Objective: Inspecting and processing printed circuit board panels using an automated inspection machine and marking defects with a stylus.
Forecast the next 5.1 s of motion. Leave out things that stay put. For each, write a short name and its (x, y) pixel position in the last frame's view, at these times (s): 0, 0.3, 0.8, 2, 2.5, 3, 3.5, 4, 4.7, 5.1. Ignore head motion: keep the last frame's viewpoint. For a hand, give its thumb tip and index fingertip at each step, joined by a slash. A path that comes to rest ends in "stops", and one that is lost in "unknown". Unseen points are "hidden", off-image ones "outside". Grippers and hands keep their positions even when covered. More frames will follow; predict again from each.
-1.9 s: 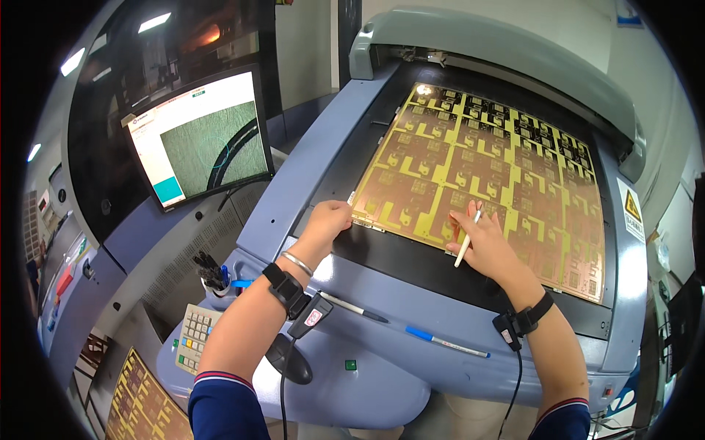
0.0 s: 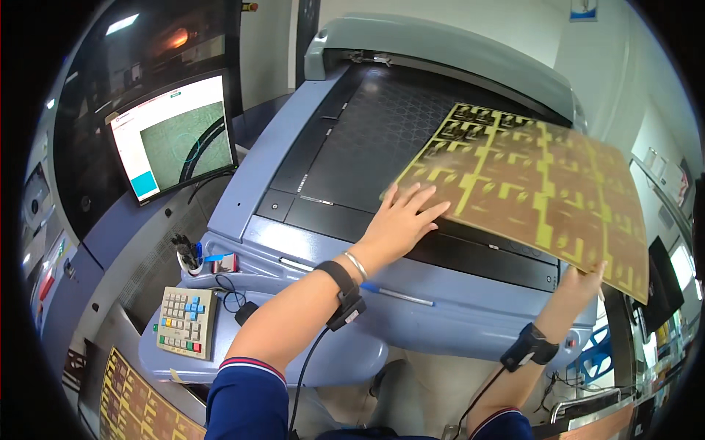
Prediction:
copper and yellow circuit board panel: (534, 187) (462, 155) (441, 161) (329, 201) stops
white stylus pen: hidden hidden (541, 240) hidden hidden hidden (319, 336) stops
left hand: (431, 227)/(446, 204) (365, 199)/(371, 181) (345, 207)/(354, 187) unknown
right hand: (607, 259)/(603, 246) (573, 222)/(569, 216) (532, 233)/(539, 222) unknown

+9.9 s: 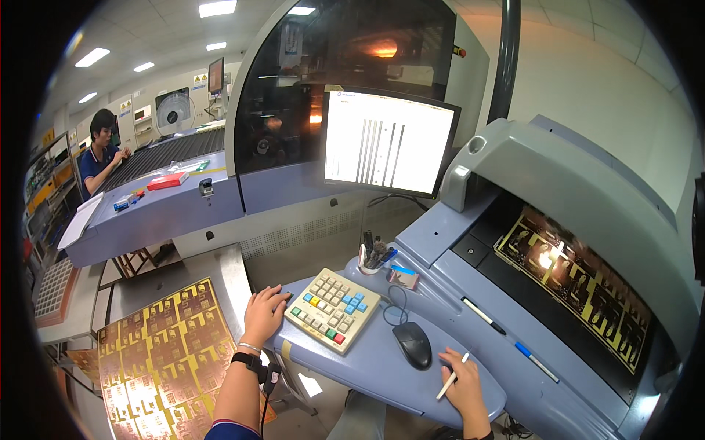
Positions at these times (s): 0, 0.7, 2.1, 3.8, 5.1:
copper and yellow circuit board panel: (584, 280) (584, 280) (578, 249) hidden hidden
copper and yellow circuit board panel: (165, 361) (165, 361) (172, 385) (561, 231) (640, 312)
left hand: (284, 303)/(288, 296) (278, 303)/(283, 296) (197, 432)/(184, 417) (366, 221)/(364, 202) (564, 313)/(567, 306)
right hand: (444, 370)/(443, 356) (439, 370)/(438, 356) (590, 309)/(587, 291) unknown

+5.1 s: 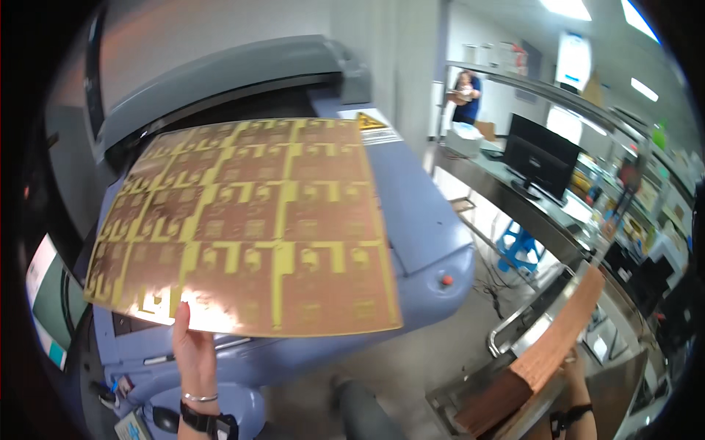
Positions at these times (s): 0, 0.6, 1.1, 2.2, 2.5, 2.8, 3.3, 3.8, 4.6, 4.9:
copper and yellow circuit board panel: (237, 214) (223, 210) (205, 199) (188, 213) stops
white stylus pen: hidden (395, 226) (368, 183) (251, 337) (237, 401) outside hidden hidden hidden (320, 340)
left hand: (180, 304)/(184, 290) (223, 272)/(229, 261) (147, 320)/(144, 305) outside/(116, 439) outside outside unknown
right hand: (563, 354)/(566, 345) (378, 229)/(385, 213) (357, 184)/(358, 167) (240, 344)/(219, 329) (237, 409)/(214, 400) outside outside outside outside (287, 354)/(270, 318)

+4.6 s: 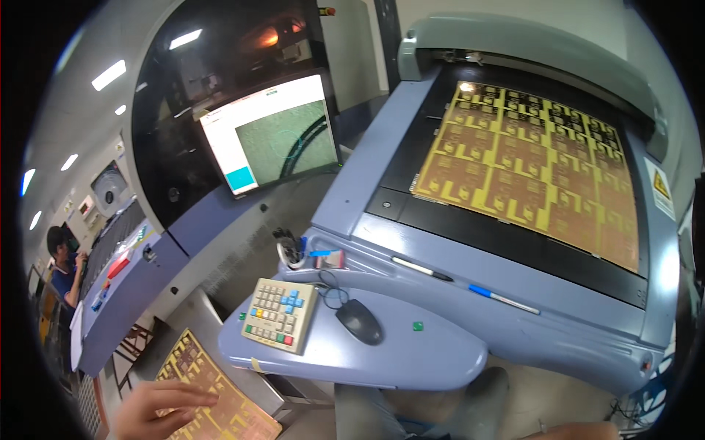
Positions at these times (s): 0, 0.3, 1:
white stylus pen: hidden (672, 352) (540, 223)
left hand: (197, 410)/(209, 402) (273, 217)/(313, 229) (435, 199)/(440, 203)
right hand: outside (644, 353)/(646, 319) (524, 236)/(528, 200)

